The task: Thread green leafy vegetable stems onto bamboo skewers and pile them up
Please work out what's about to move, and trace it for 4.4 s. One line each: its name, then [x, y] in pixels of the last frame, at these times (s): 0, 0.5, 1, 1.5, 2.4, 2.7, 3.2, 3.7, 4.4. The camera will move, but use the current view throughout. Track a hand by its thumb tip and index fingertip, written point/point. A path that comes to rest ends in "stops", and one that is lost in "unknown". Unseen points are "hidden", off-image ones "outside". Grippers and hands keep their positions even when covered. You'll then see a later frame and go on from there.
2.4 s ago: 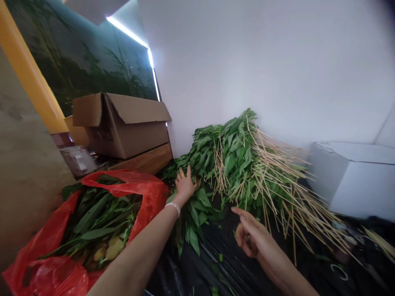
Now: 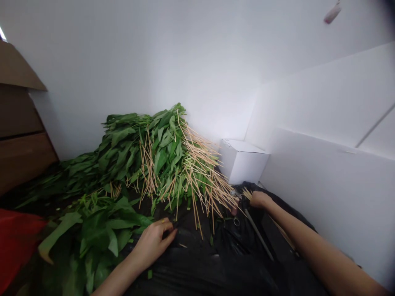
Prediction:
bundle of bare bamboo skewers: [269, 215] [270, 214] [270, 210] [269, 207] [263, 200] [253, 187] [253, 165] [266, 183] [246, 199]

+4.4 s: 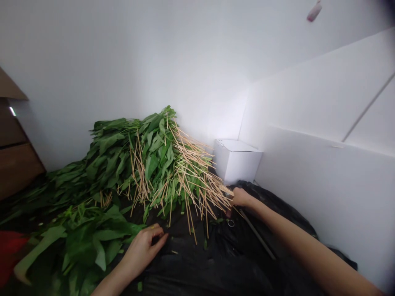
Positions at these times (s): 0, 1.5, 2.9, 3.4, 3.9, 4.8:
bundle of bare bamboo skewers: [241, 200] [244, 175] [183, 262] stops
black smartphone: [264, 233] [264, 233] [264, 229] [270, 221] [235, 219] [230, 243]
left hand: [168, 232]/[158, 245] [168, 233]/[159, 247] [152, 219]/[150, 236] [151, 217]/[149, 235] [198, 231]/[219, 236] [212, 229]/[234, 233]
right hand: [228, 200]/[229, 197] [232, 173]/[236, 183] [261, 233]/[275, 234] [271, 222]/[278, 214] [245, 239]/[252, 209] unknown

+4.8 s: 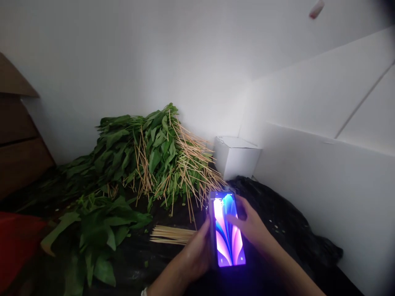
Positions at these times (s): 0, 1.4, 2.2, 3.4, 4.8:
black smartphone: [227, 229] [222, 226] [221, 222] [256, 210] [256, 215]
left hand: [211, 217]/[231, 221] [208, 214]/[226, 218] [206, 212]/[224, 212] [212, 218]/[220, 216] [151, 194]/[157, 188]

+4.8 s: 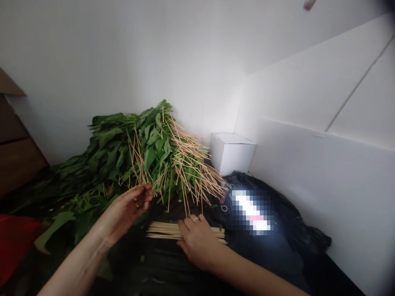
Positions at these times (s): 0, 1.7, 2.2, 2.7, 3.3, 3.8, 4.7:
small heap of loose leafy greens: [86, 230] [91, 239] [92, 231] [93, 226] [81, 230] [85, 238] [74, 232]
left hand: [144, 192]/[150, 186] [98, 204]/[97, 201] unknown
right hand: [177, 244]/[179, 228] [167, 220]/[160, 223] [163, 222]/[162, 221] [162, 224]/[160, 223] [164, 219]/[164, 225] [164, 219]/[163, 226] [167, 224]/[163, 225]

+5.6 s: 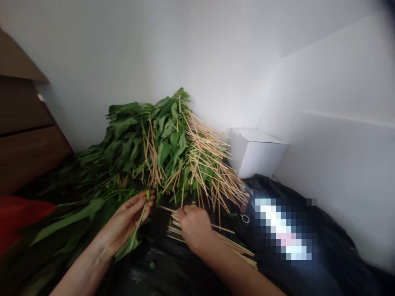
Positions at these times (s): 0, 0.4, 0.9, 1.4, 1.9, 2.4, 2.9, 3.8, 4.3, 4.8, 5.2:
single bamboo skewer: [195, 219] [190, 216] [185, 221] [186, 219] [186, 221] [190, 219] [190, 222] [191, 222] stops
green stem with a broad leaf: [138, 225] [138, 226] [139, 229] [139, 230] [141, 245] [139, 231] [140, 230] [139, 233] [141, 236] [144, 240] [148, 244]
left hand: [150, 201]/[150, 192] [146, 200]/[146, 196] [148, 202]/[149, 200] [149, 205]/[149, 200] [167, 224]/[172, 220] [153, 206]/[156, 202] [155, 207]/[158, 202] [158, 210]/[159, 206] [154, 209]/[155, 207] [157, 211]/[157, 209] [163, 215]/[163, 214]
right hand: [185, 220]/[181, 219] [185, 217]/[175, 211] [179, 221]/[171, 213] [178, 221]/[171, 212] [173, 222]/[169, 215] [181, 216]/[175, 206] [181, 219]/[174, 209] [184, 219]/[174, 211] [179, 220]/[173, 216] [178, 221]/[172, 219] [178, 222]/[172, 222]

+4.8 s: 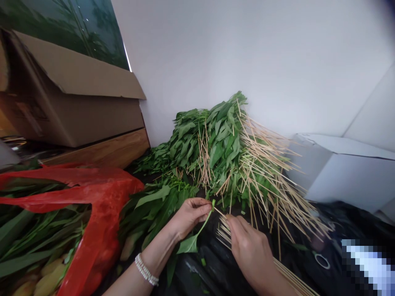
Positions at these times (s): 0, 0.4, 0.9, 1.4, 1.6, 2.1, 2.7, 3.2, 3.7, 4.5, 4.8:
single bamboo skewer: [246, 234] [246, 234] [253, 229] [244, 234] [242, 236] [235, 246] [236, 245] [238, 243] [241, 238] [243, 232] [243, 231]
green stem with a broad leaf: [201, 229] [204, 235] [227, 248] [211, 245] [209, 246] [205, 257] [204, 256] [205, 254] [204, 248] [206, 238] [207, 240]
green stem with a narrow leaf: hidden hidden hidden hidden hidden hidden [186, 207] [182, 207] [190, 220] [193, 224] [193, 224]
left hand: [213, 207]/[211, 206] [218, 213]/[216, 211] [196, 188]/[198, 190] [188, 198]/[186, 186] [186, 198]/[185, 188] [181, 191]/[186, 186] [191, 194]/[190, 195] [181, 179]/[181, 178] [204, 197]/[204, 196] [209, 200]/[210, 200] [208, 201]/[209, 199]
right hand: [232, 224]/[224, 220] [232, 225]/[224, 223] [242, 219]/[234, 217] [233, 225]/[227, 227] [231, 227]/[225, 230] [231, 235]/[223, 242] [230, 236]/[222, 240] [230, 230]/[222, 238] [229, 227]/[221, 227] [235, 225]/[223, 216] [237, 224]/[225, 214]

